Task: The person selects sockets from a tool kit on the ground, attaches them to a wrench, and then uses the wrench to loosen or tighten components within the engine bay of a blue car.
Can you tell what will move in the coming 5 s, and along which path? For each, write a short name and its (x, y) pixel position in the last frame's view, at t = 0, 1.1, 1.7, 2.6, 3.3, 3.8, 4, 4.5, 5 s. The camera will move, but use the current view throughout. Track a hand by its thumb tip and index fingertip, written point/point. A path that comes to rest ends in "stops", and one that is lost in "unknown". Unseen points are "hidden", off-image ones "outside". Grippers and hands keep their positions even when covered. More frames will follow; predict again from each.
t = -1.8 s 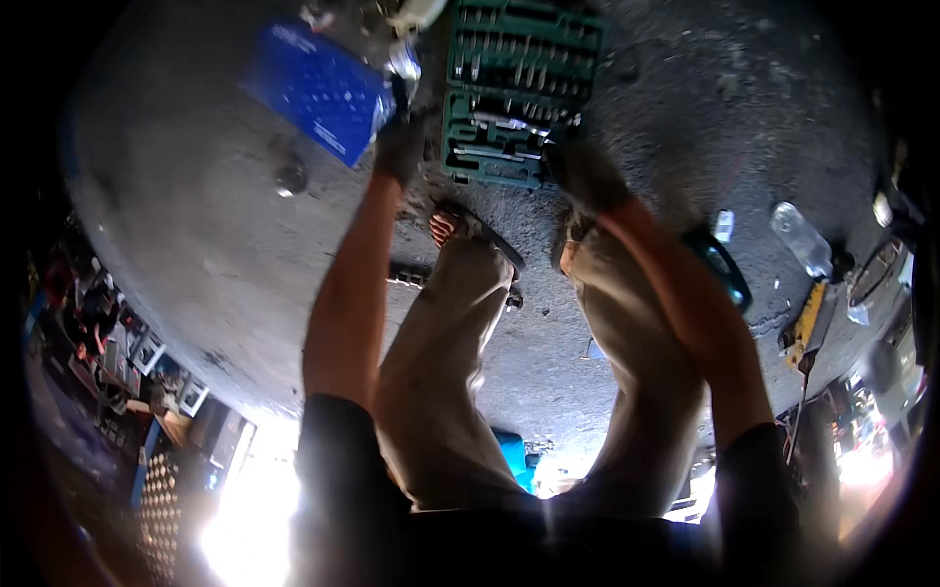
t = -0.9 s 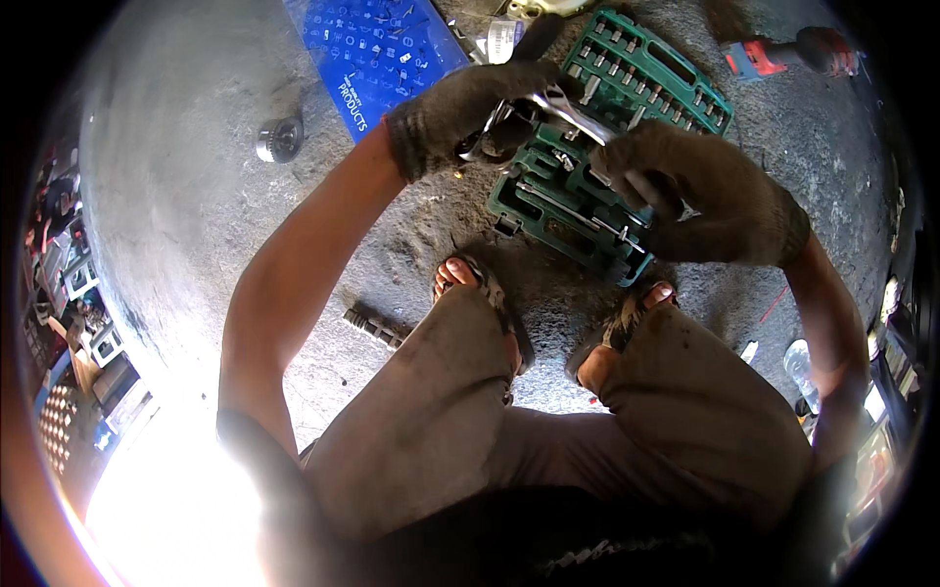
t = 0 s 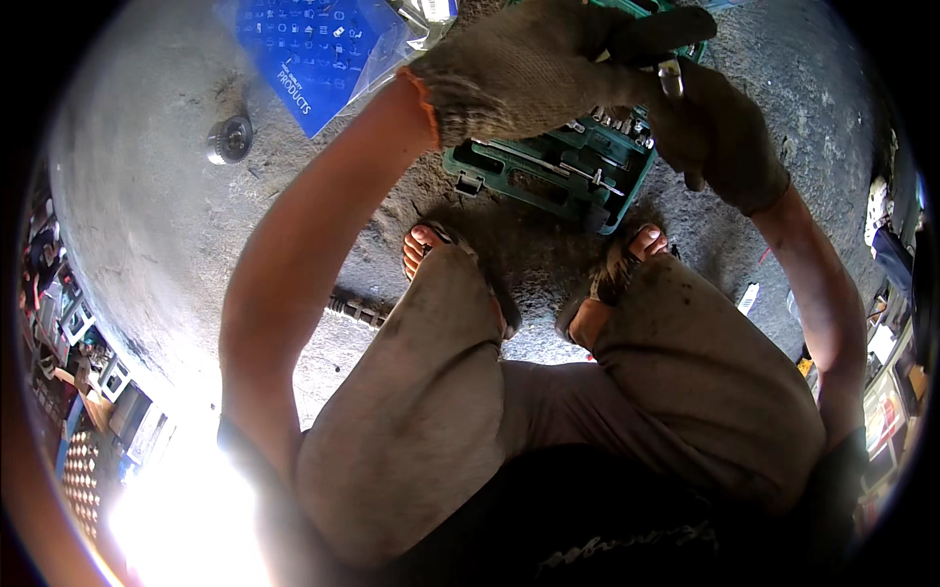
large ratchet wrench with black handle: (624, 44) (561, 74) (475, 117) (475, 148) (443, 117) (468, 131) (467, 132) (471, 126) (470, 123)
small ratchet wrench with dark handle: (676, 91) (616, 104) (599, 150) (552, 110) (597, 131) (572, 129) stops
long chrome socket: hidden hidden hidden (549, 151) hidden hidden hidden (486, 114) (486, 111)
left hand: (665, 91)/(664, 62) (594, 106)/(585, 76) (511, 79)/(524, 94) (512, 111)/(519, 129) (485, 93)/(495, 95) (512, 96)/(502, 112) (505, 96)/(501, 116) (494, 88)/(529, 84) (477, 82)/(527, 83)
right hand: (679, 65)/(650, 103) (620, 76)/(607, 116) (584, 129)/(556, 118) (545, 125)/(545, 108) (606, 132)/(585, 102) (593, 152)/(568, 124) (594, 150)/(569, 118) (599, 145)/(563, 119) (608, 161)/(573, 125)

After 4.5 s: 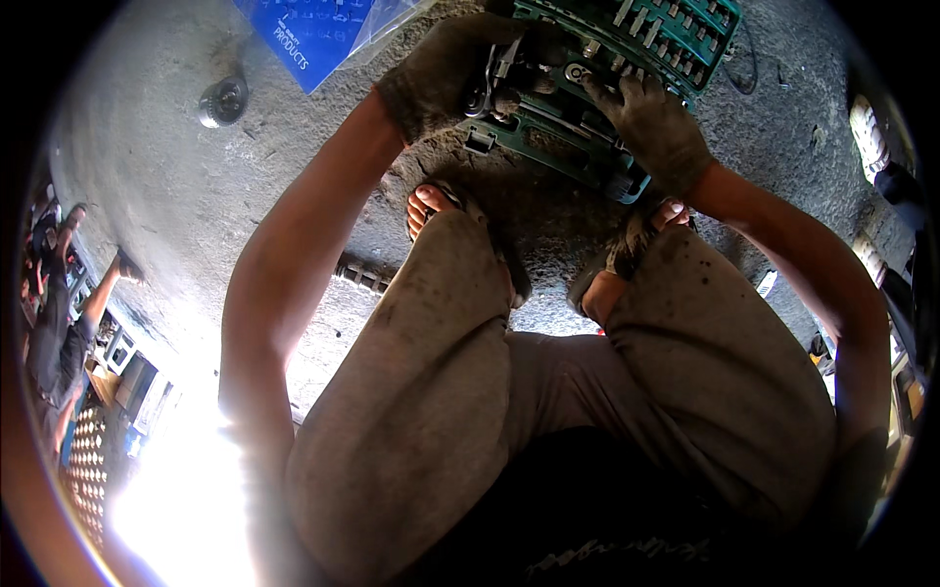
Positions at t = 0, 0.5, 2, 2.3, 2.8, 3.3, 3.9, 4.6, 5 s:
large ratchet wrench with black handle: (489, 70) (488, 66) (503, 69) (521, 49) (511, 84) (528, 71) (521, 93) (520, 69) (541, 56)
small ratchet wrench with dark handle: (598, 84) (598, 84) hidden (625, 90) stops
long chrome socket: (507, 59) (510, 54) hidden (570, 30) outside outside hidden hidden hidden
left hand: (517, 28)/(556, 30) (498, 20)/(556, 27) (552, 65)/(556, 93) (563, 40)/(574, 77) (550, 82)/(545, 111) (560, 78)/(554, 105) (546, 55)/(563, 81) (526, 19)/(608, 46) (530, 91)/(567, 45)
right hand: (629, 105)/(590, 73) (638, 123)/(601, 81) (574, 55)/(561, 50) (574, 10)/(571, 13) outside (604, 5)/outside (609, 3)/outside (609, 5)/outside (612, 7)/outside

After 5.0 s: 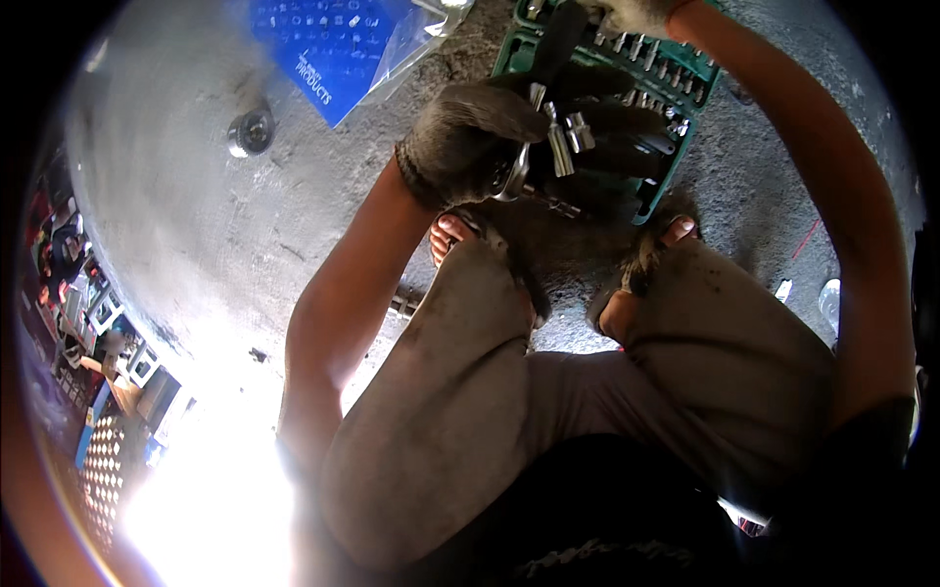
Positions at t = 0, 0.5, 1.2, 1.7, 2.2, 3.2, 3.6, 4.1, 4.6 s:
large ratchet wrench with black handle: (536, 97) (555, 128) (499, 147) (539, 137) (535, 141) (522, 101) (534, 110) (552, 112) (540, 107)
long chrome socket: hidden hidden (596, 25) (596, 25) (607, 28) (581, 103) (592, 110) (602, 28) (602, 32)
slim chrome socket extension: (558, 141) (575, 157) hidden hidden hidden (554, 108) hidden hidden hidden
short chrome socket: (579, 134) (601, 153) (596, 158) (593, 161) (581, 172) hidden hidden hidden hidden
left hand: (528, 132)/(559, 83) (582, 181)/(616, 124) (559, 156)/(567, 144) (577, 149)/(586, 150) (570, 154)/(577, 148) (550, 117)/(582, 101) (572, 122)/(583, 112) (587, 114)/(589, 129) (577, 113)/(581, 124)
right hand: (605, 31)/(603, 18) (608, 31)/(604, 20) (694, 11)/(693, 6) (627, 177)/(626, 164) (623, 25)/(611, 19) (608, 103)/(602, 75) (599, 123)/(585, 100) (614, 22)/(610, 14) (614, 23)/(613, 22)

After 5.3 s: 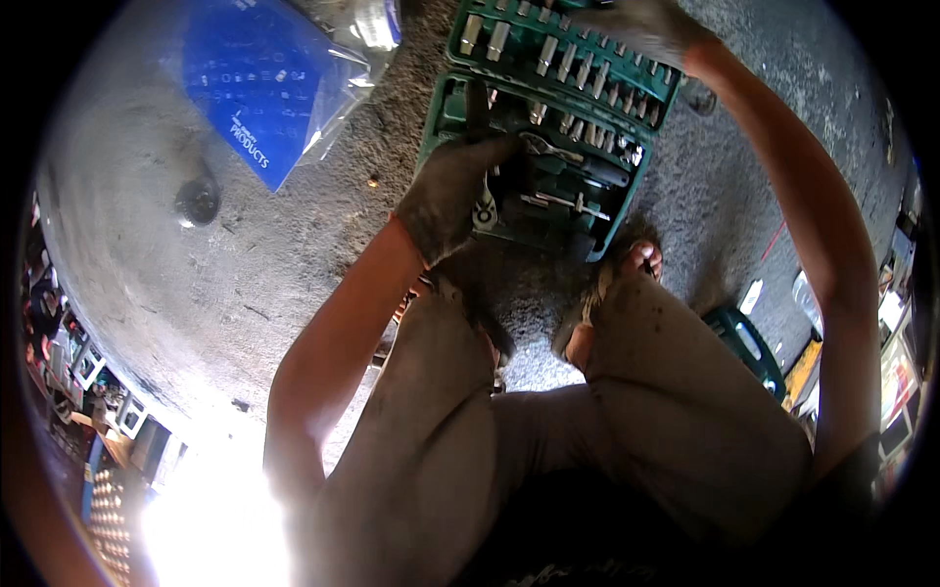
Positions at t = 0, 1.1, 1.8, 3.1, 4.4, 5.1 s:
large ratchet wrench with black handle: (480, 150) (474, 181) (465, 184) (521, 233) (526, 195) (527, 202)
small chrome bit socket: hidden hidden hidden hidden (579, 137) (623, 138)
left hand: (514, 142)/(529, 150) (508, 181)/(509, 178) (497, 184)/(501, 191) (562, 247)/(560, 242) (558, 158)/(576, 171) (563, 225)/(571, 207)
right hand: (588, 10)/(585, 3) (639, 134)/(647, 124) (660, 138)/(638, 126) (635, 136)/(655, 131) (588, 155)/(567, 133) (648, 115)/(659, 107)

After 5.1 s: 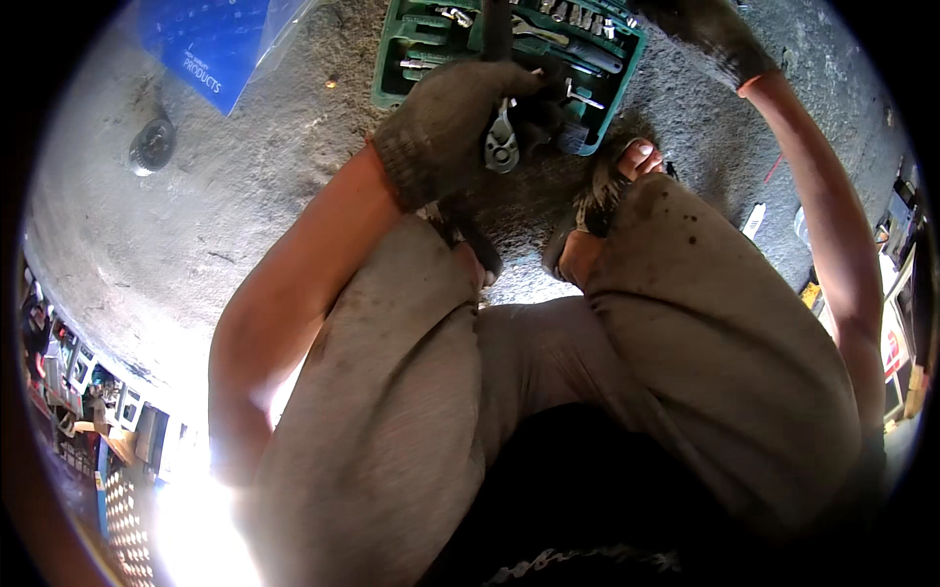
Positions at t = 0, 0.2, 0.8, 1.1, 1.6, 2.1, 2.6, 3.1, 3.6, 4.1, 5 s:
large ratchet wrench with black handle: (501, 88) (481, 92) (494, 87) (480, 78) (499, 99) (484, 108) (485, 99) (479, 99) (472, 99) stops
short chrome socket: hidden hidden hidden (504, 99) (515, 121) hidden hidden hidden hidden hidden hidden
small chrome bit socket: (607, 28) (616, 32) (638, 41) (523, 64) (578, 43) (615, 32) (623, 36) (621, 35) hidden hidden hidden
left hand: (545, 107)/(553, 95) (519, 82)/(537, 89) (520, 102)/(532, 87) (518, 130)/(528, 73) (527, 91)/(537, 102) (526, 106)/(531, 128) (525, 97)/(524, 128) (499, 133)/(523, 107) (492, 119)/(511, 119) (489, 141)/(511, 104) (482, 119)/(506, 108)
right hand: (632, 10)/(643, 7) (630, 33)/(636, 29) (624, 31)/(636, 19) (560, 69)/(548, 53) (544, 87)/(536, 73) (639, 30)/(650, 31) (626, 26)/(630, 20) (620, 13)/outside (615, 18)/outside (620, 18)/outside (607, 16)/outside

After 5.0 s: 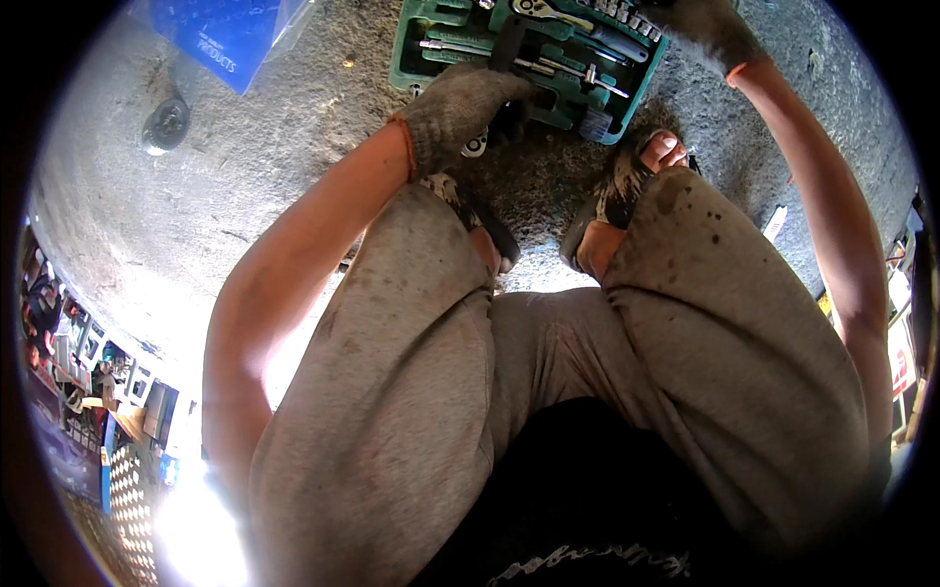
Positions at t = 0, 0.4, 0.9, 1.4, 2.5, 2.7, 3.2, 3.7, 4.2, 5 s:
green socket set case: (551, 6) (551, 6) (551, 6) (551, 6) (551, 6) (551, 6) (551, 6) (544, 3) outside outside
left hand: (509, 108)/(534, 99) (509, 105)/(529, 103) (510, 100)/(531, 102) (499, 118)/(524, 98) (521, 88)/(517, 113) (520, 89)/(518, 109) (501, 106)/(527, 94) (507, 108)/(527, 103) (524, 92)/(515, 114) (526, 93)/(516, 113)
right hand: (641, 13)/outside (674, 39)/outside (672, 45)/outside (639, 18)/(628, 1) (597, 0)/outside (590, 8)/outside (598, 6)/outside outside outside outside

